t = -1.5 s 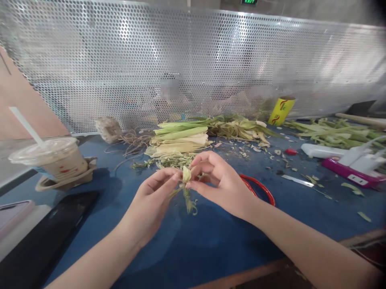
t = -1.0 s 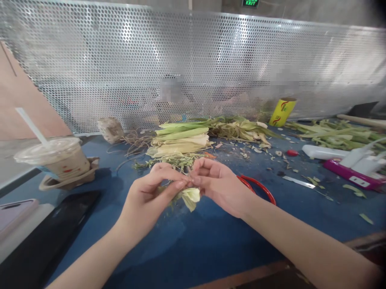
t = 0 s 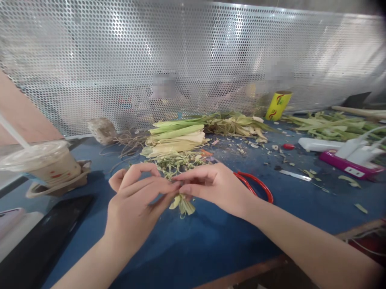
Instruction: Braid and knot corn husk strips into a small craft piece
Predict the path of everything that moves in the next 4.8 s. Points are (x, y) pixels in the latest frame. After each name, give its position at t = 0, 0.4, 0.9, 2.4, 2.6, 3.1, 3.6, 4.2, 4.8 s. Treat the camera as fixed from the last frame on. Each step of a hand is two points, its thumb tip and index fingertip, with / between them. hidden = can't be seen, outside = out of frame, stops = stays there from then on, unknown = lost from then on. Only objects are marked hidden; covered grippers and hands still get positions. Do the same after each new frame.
braided corn husk craft piece: (183, 202) (185, 207) (188, 211) (175, 209) (175, 210) (174, 206) (187, 195) (176, 204) (180, 181)
left hand: (174, 185)/(179, 193) (177, 192)/(179, 198) (195, 206)/(177, 193) (185, 197)/(178, 187) (185, 198)/(179, 187) (181, 195)/(178, 185) (183, 186)/(185, 178) (179, 181)/(173, 193) (165, 170)/(155, 185)
right hand: (180, 191)/(172, 184) (182, 187)/(176, 188) (182, 199)/(178, 200) (183, 195)/(175, 194) (183, 196)/(176, 196) (184, 198)/(186, 198) (196, 181)/(187, 184) (192, 197)/(179, 200) (199, 176)/(197, 180)

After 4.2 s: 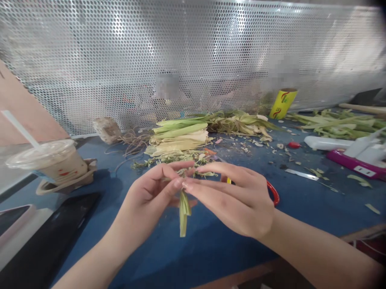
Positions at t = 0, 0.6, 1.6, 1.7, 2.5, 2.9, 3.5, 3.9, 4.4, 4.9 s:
braided corn husk craft piece: (184, 201) (188, 178) (195, 195) (197, 195) (198, 195) (198, 186) (185, 192) (193, 188) (192, 194) (190, 192)
left hand: (187, 178)/(180, 190) (172, 167)/(163, 182) (184, 197)/(185, 215) (182, 197)/(185, 214) (187, 197)/(192, 205) (179, 178)/(177, 193) (180, 181)/(177, 184) (187, 178)/(187, 182) (190, 187)/(188, 181) (189, 182)/(168, 154)
right hand: (200, 194)/(188, 197) (205, 173)/(205, 177) (201, 185)/(224, 173) (202, 186)/(225, 173) (203, 185)/(224, 174) (200, 177)/(225, 169) (193, 184)/(208, 176) (193, 181)/(201, 171) (188, 182)/(197, 168) (186, 186)/(197, 165)

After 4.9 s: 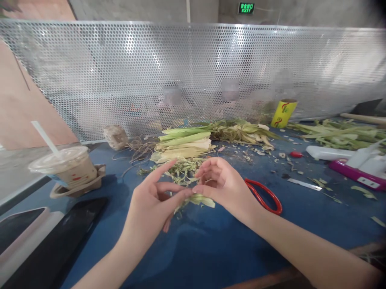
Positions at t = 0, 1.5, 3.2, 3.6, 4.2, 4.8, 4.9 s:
braided corn husk craft piece: (196, 198) (197, 182) (196, 216) (192, 204) (203, 215) (198, 205) (195, 202)
left hand: (195, 188)/(175, 161) (189, 193)/(185, 181) (191, 208)/(177, 162) (196, 227)/(215, 220) unknown
right hand: (192, 192)/(202, 172) (205, 201)/(205, 207) (197, 214)/(198, 199) (197, 207)/(201, 199) (202, 206)/(205, 196) (203, 200)/(202, 199) (204, 200)/(202, 202)

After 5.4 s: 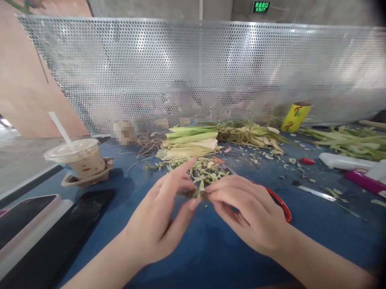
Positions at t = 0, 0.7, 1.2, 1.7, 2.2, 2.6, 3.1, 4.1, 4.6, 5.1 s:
braided corn husk craft piece: (201, 191) (201, 194) (200, 200) (202, 209) (200, 207) (199, 185) (205, 196) (203, 201) (210, 189) (211, 193)
left hand: (191, 204)/(195, 161) (191, 185)/(174, 150) (192, 193)/(168, 178) (202, 213)/(178, 198) (206, 222)/(188, 212) (196, 187)/(175, 185) (202, 192)/(177, 187) (193, 187)/(197, 180) (203, 195)/(198, 174) (200, 192)/(202, 191)
right hand: (218, 203)/(210, 203) (219, 203)/(209, 204) (216, 200)/(204, 201) (212, 200)/(211, 213) (212, 205)/(214, 216) (208, 181)/(201, 185) (200, 185)/(208, 199) (198, 191)/(206, 202) (204, 180)/(212, 191) (206, 180)/(213, 194)

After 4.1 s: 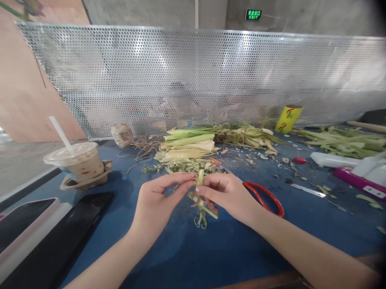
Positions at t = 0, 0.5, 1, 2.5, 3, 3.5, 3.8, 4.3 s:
braided corn husk craft piece: (200, 199) (209, 187) (211, 191) (205, 183) (202, 181) (201, 183) (202, 181) (206, 181)
red and yellow handled scissors: (258, 197) (258, 197) (258, 197) (248, 195) (299, 234) (282, 250) (283, 251) (274, 245)
left hand: (191, 185)/(194, 179) (201, 193)/(195, 174) (198, 191)/(200, 189) (194, 189)/(197, 185) (193, 186)/(193, 183) (195, 187)/(194, 184) (194, 186)/(194, 184) (197, 189)/(197, 186)
right hand: (195, 189)/(203, 200) (201, 179)/(209, 190) (203, 179)/(209, 192) (260, 209)/(250, 190) (273, 204)/(265, 215) (253, 215)/(268, 278) (256, 218)/(266, 274) (249, 215)/(253, 252)

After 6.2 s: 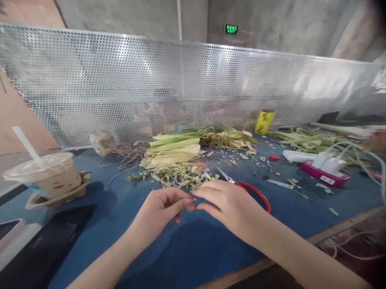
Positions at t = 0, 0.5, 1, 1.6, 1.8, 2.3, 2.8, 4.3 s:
braided corn husk craft piece: (205, 178) (205, 178) (205, 178) (205, 178) (180, 185) (181, 185) (177, 179) (170, 183)
red and yellow handled scissors: (245, 191) (245, 191) (245, 191) (245, 191) (245, 191) (245, 191) (238, 196) hidden
left hand: (191, 199)/(193, 206) (185, 190)/(189, 183) (175, 189)/(167, 164) (183, 196)/(180, 172) (178, 193)/(182, 192) (184, 193)/(181, 196) (179, 185)/(176, 193) (175, 189)/(175, 205)
right hand: (202, 205)/(195, 199) (212, 183)/(207, 187) (221, 176)/(209, 169) (208, 177)/(208, 184) (191, 183)/(187, 180) (194, 182)/(188, 177) (245, 197)/(244, 200) unknown

